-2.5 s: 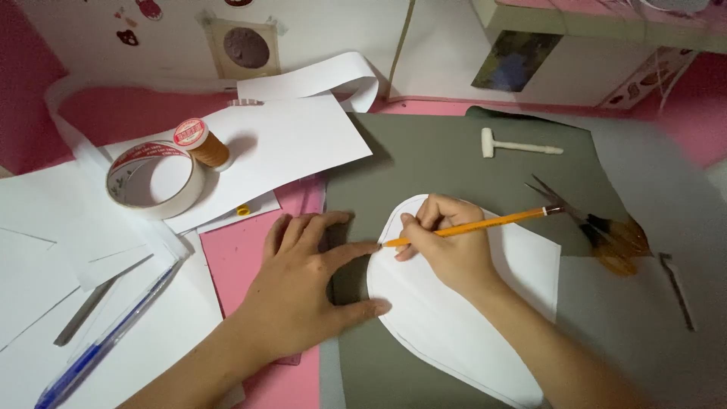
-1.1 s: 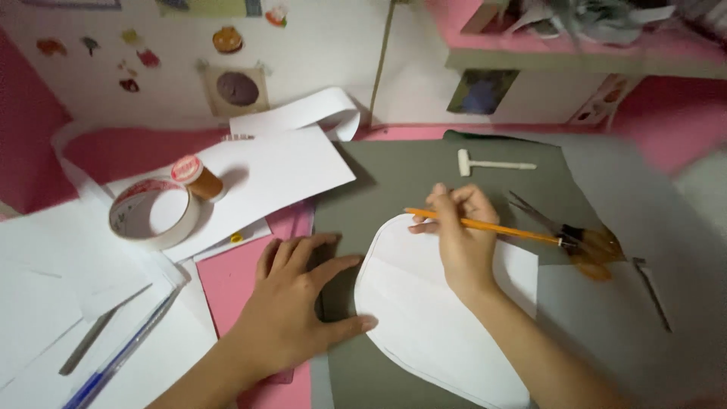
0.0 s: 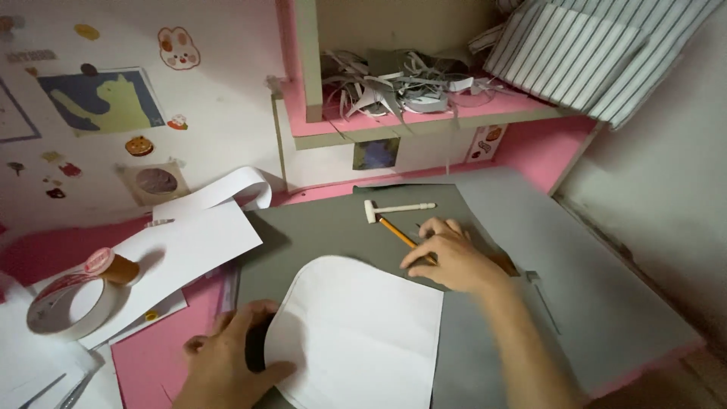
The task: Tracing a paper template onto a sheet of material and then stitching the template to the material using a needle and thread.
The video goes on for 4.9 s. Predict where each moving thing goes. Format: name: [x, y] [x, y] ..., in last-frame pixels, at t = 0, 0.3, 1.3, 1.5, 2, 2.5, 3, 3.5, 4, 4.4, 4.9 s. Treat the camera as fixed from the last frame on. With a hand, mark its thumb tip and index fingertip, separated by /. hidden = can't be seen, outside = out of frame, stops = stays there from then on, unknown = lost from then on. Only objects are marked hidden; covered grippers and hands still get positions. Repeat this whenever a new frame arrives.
orange pencil: [411, 243] [411, 241] [362, 273] stops
rounded white paper template: [358, 335] [316, 314] [326, 347] stops
spool of orange thread: [112, 267] [112, 267] [119, 270] [209, 281] [273, 335] [300, 316] [291, 343] [287, 342] [296, 331] [314, 299] [387, 249]
left hand: [286, 370]/[277, 312] [245, 300]/[236, 278] [131, 274]/[112, 256] [195, 299]/[193, 248] [271, 334]/[271, 310] [255, 334]/[264, 302] [281, 368]/[295, 349] [280, 358]/[285, 337] [264, 338]/[279, 334] [258, 327]/[263, 335] [221, 304]/[229, 314]
right hand: [411, 274]/[403, 271] [406, 275]/[407, 280] [333, 298]/[326, 290] [316, 326]/[328, 330] [273, 403]/[273, 298] [293, 348]/[294, 296] [302, 362]/[264, 327] [290, 360]/[268, 325] [300, 340]/[276, 316] [327, 316]/[305, 281] [380, 258]/[377, 223]

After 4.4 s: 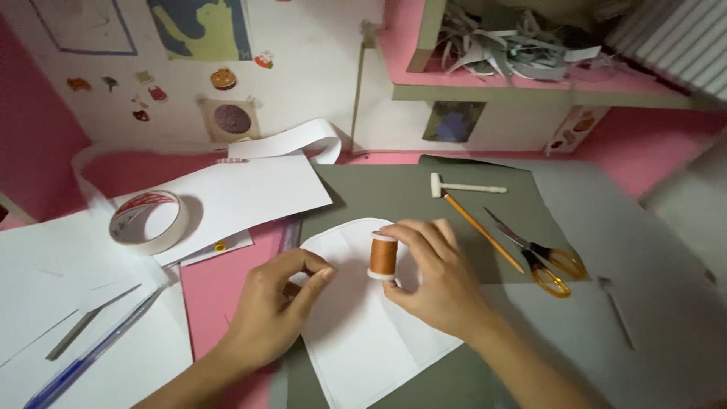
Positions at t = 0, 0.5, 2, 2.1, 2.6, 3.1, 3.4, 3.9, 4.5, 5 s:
spool of orange thread: [383, 257] [457, 223] stops
thin sewing needle: [399, 289] [399, 289] [399, 289] [399, 289] [399, 289] [399, 289] [399, 289] [399, 276] [400, 257] [406, 257]
left hand: [329, 271]/[331, 281] [296, 242]/[301, 254] [394, 284]/[412, 286] [406, 260]/[426, 248] [395, 258]/[398, 254] [385, 266]/[392, 256] [392, 294]/[388, 289] [375, 289]/[382, 290] [392, 257]/[391, 268] [397, 261]/[398, 267]
right hand: [393, 276]/[381, 236] [448, 230]/[453, 193] [421, 267]/[382, 215] [430, 249]/[400, 213] [405, 266]/[397, 269] [419, 245]/[412, 241] [420, 244]/[413, 242] [427, 240]/[414, 249] [417, 251]/[408, 250] [410, 261]/[412, 268]

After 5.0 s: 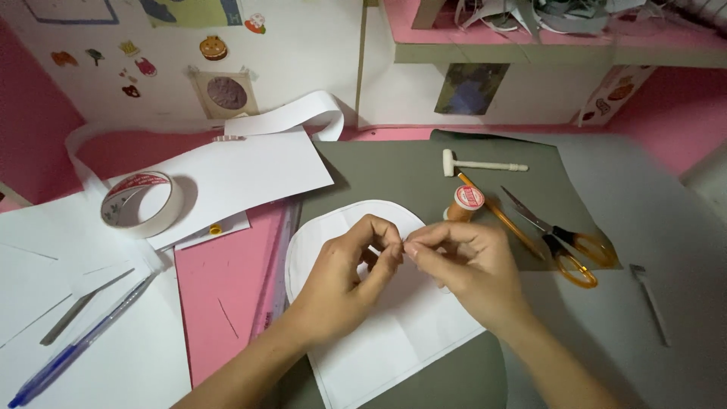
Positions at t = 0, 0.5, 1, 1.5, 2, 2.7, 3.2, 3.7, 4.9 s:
thin sewing needle: [402, 245] [402, 245] [401, 247] [400, 246] [399, 245] [401, 245] [398, 247] [397, 245] [379, 242]
left hand: [393, 249]/[395, 255] [394, 252]/[396, 252] [391, 254]/[396, 257] [389, 253]/[394, 253] [389, 255]/[395, 253] [390, 254]/[394, 256] [393, 255]/[395, 257] [399, 250]/[397, 250] [368, 252]/[386, 237]
right hand: [410, 248]/[412, 256] [411, 251]/[407, 254] [412, 252]/[408, 259] [411, 248]/[404, 256] [409, 250]/[406, 251] [411, 248]/[409, 253] [408, 250]/[402, 251] [405, 255]/[402, 234] [519, 172]/[515, 180]

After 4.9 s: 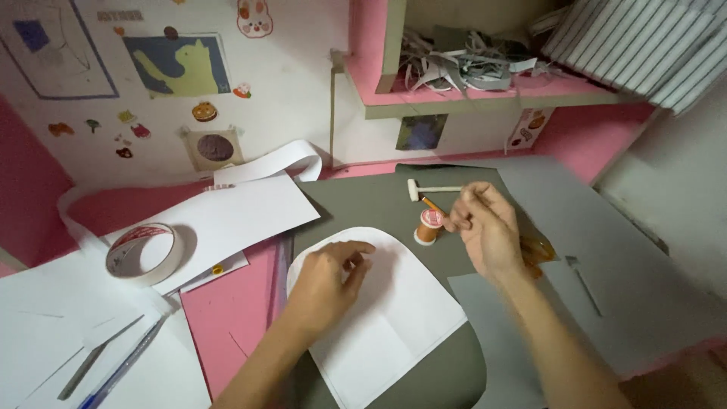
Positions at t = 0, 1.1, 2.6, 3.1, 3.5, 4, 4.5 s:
spool of orange thread: [428, 227] [440, 225] [444, 220] [479, 232] [534, 311] [514, 328] [487, 323]
thin sewing needle: [368, 258] [363, 258] [362, 253] [362, 222] hidden hidden hidden
left hand: [359, 268]/[372, 254] [357, 264]/[360, 251] [355, 254]/[360, 258] [351, 224]/[348, 226] [338, 222]/[348, 239] [367, 230]/[374, 197] [452, 336]/[449, 342]
right hand: [468, 191]/[466, 197] [428, 229]/[429, 208] [436, 219]/[434, 218] [457, 226]/[466, 221] [509, 298]/[513, 284] [499, 325]/[488, 284] [468, 337]/[452, 300]

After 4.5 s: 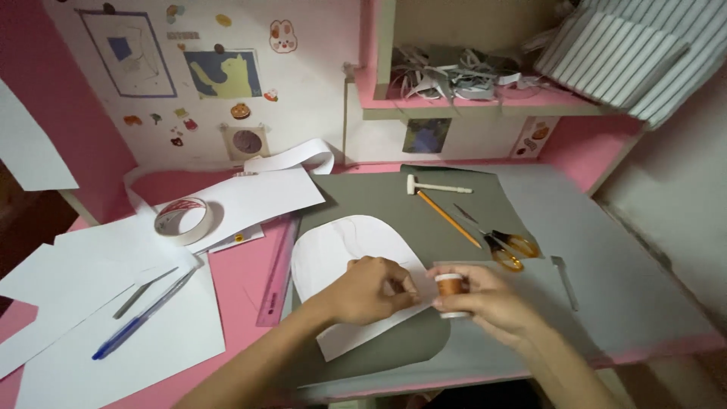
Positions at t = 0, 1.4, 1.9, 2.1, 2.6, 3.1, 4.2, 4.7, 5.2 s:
spool of orange thread: [451, 294] [456, 282] [417, 282] [383, 289] [355, 285] [326, 221] [436, 206] [433, 220] [427, 220]
left hand: [416, 299]/[414, 305] [311, 346]/[309, 355] [351, 323]/[339, 283] [377, 295]/[374, 310] [321, 304]/[321, 323] [280, 298]/[274, 322] [260, 283]/[265, 278] [264, 223]/[278, 208] [394, 259]/[395, 258]
right hand: [434, 306]/[427, 277] [451, 280]/[438, 269] [402, 277]/[390, 270] [387, 291]/[361, 285] [344, 314]/[334, 288] [323, 239]/[308, 211] [438, 219]/[430, 201] [450, 228]/[424, 219] [509, 246]/[509, 237]

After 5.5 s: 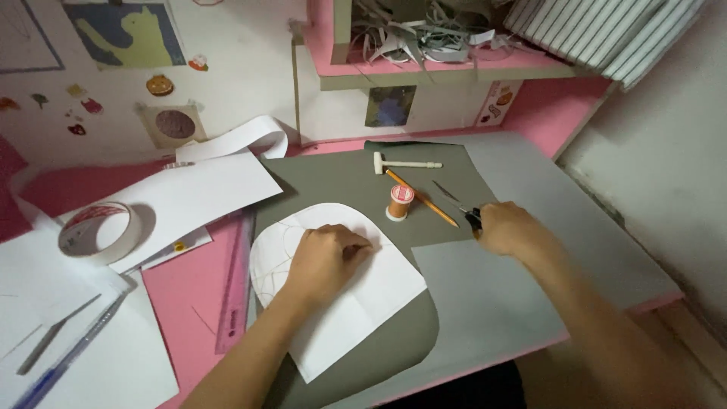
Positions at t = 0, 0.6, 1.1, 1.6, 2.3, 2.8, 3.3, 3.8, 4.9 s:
spool of orange thread: [400, 202] [400, 202] [400, 202] [400, 202] [400, 202] [400, 202] [402, 210] [380, 208] [61, 187]
orange-handled scissors: [475, 217] [488, 220] [470, 211] [457, 214] [491, 208] [493, 220] [500, 218] stops
left hand: [367, 251]/[368, 249] [357, 250]/[357, 262] [361, 250]/[363, 247] [361, 252]/[363, 248] [362, 256]/[366, 252] [368, 261]/[363, 248] [358, 229]/[357, 231] [363, 224]/[353, 194] [61, 190]/[55, 196]
right hand: [483, 231]/[490, 238] [515, 218]/[501, 207] [494, 202]/[474, 201] [481, 208]/[462, 207] [517, 201]/[496, 196] [512, 225]/[504, 223] [405, 225]/[385, 199] [377, 200]/[377, 194] [376, 196]/[376, 192]

